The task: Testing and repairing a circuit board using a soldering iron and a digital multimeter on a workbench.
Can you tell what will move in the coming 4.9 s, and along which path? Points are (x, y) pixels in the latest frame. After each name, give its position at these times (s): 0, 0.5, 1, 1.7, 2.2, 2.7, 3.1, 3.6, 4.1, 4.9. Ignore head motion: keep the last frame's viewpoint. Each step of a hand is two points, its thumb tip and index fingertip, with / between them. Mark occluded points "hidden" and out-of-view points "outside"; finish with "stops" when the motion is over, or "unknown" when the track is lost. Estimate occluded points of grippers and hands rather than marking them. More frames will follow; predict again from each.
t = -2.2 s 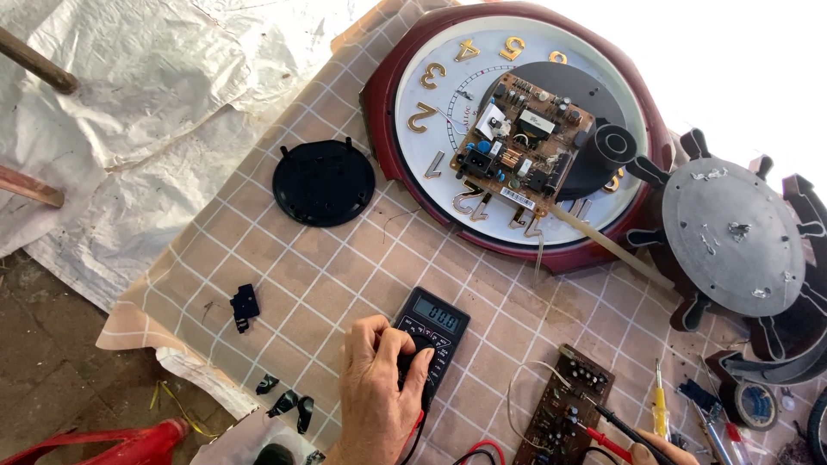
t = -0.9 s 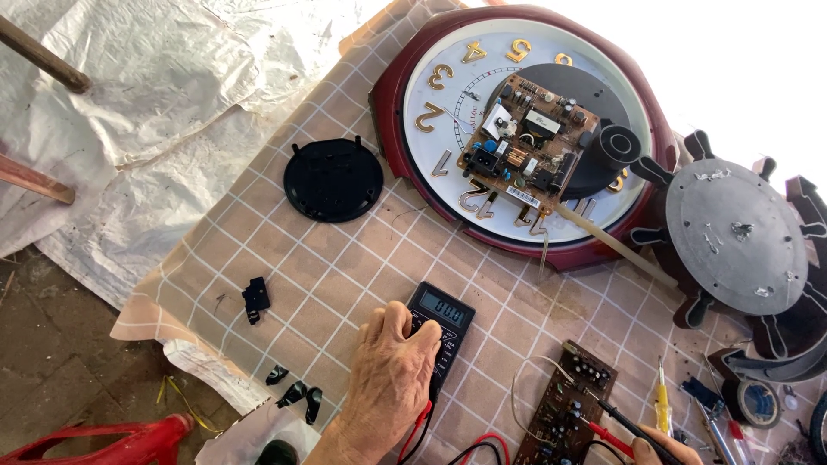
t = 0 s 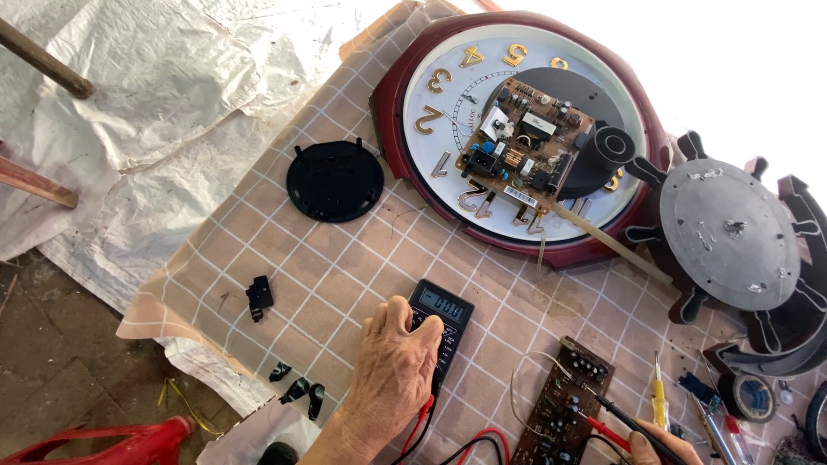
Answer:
black digital multimeter: (426, 340) (427, 342) (427, 341) (429, 343) (425, 345) (423, 357) (426, 389) (430, 392) (421, 373) (457, 365)
left hand: (435, 337)/(425, 347) (437, 339)/(426, 341) (429, 349)/(422, 336) (445, 341)/(425, 335) (452, 396)/(410, 318) (440, 383)/(413, 361) (443, 399)/(404, 419) (446, 399)/(391, 415) (388, 378)/(367, 354) (471, 397)/(444, 348)

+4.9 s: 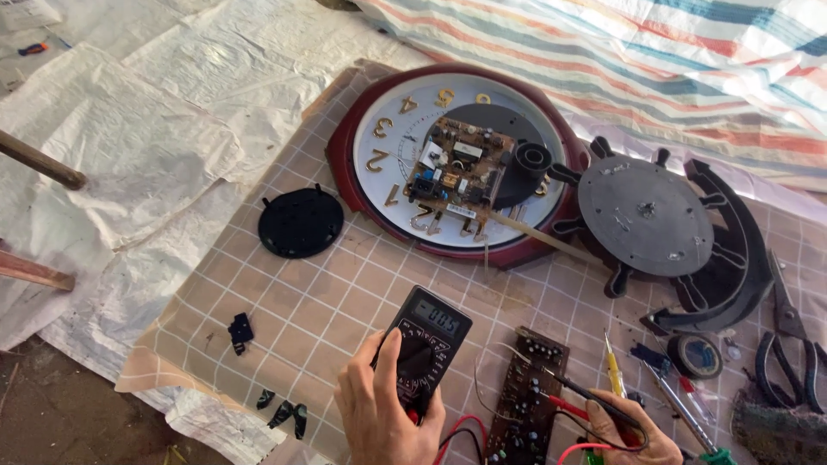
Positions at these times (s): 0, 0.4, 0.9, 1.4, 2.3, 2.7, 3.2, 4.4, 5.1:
left hand: (430, 381)/(392, 334) (434, 391)/(407, 327) (389, 372)/(347, 323) (290, 330)/(286, 315) (348, 376)/(351, 363) (303, 341)/(304, 329) (310, 331)/(312, 322) stops

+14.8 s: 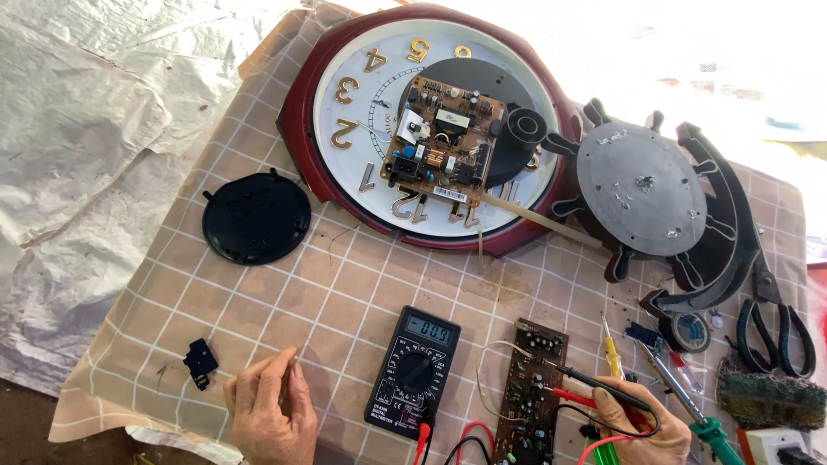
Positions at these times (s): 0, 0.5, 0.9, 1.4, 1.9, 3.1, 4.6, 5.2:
left hand: (296, 362)/(291, 351) (296, 362)/(292, 350) (296, 362)/(293, 350) (301, 367)/(292, 352) (288, 365)/(293, 352) (287, 368)/(293, 352) (431, 366)/(404, 379) (430, 368)/(403, 381)

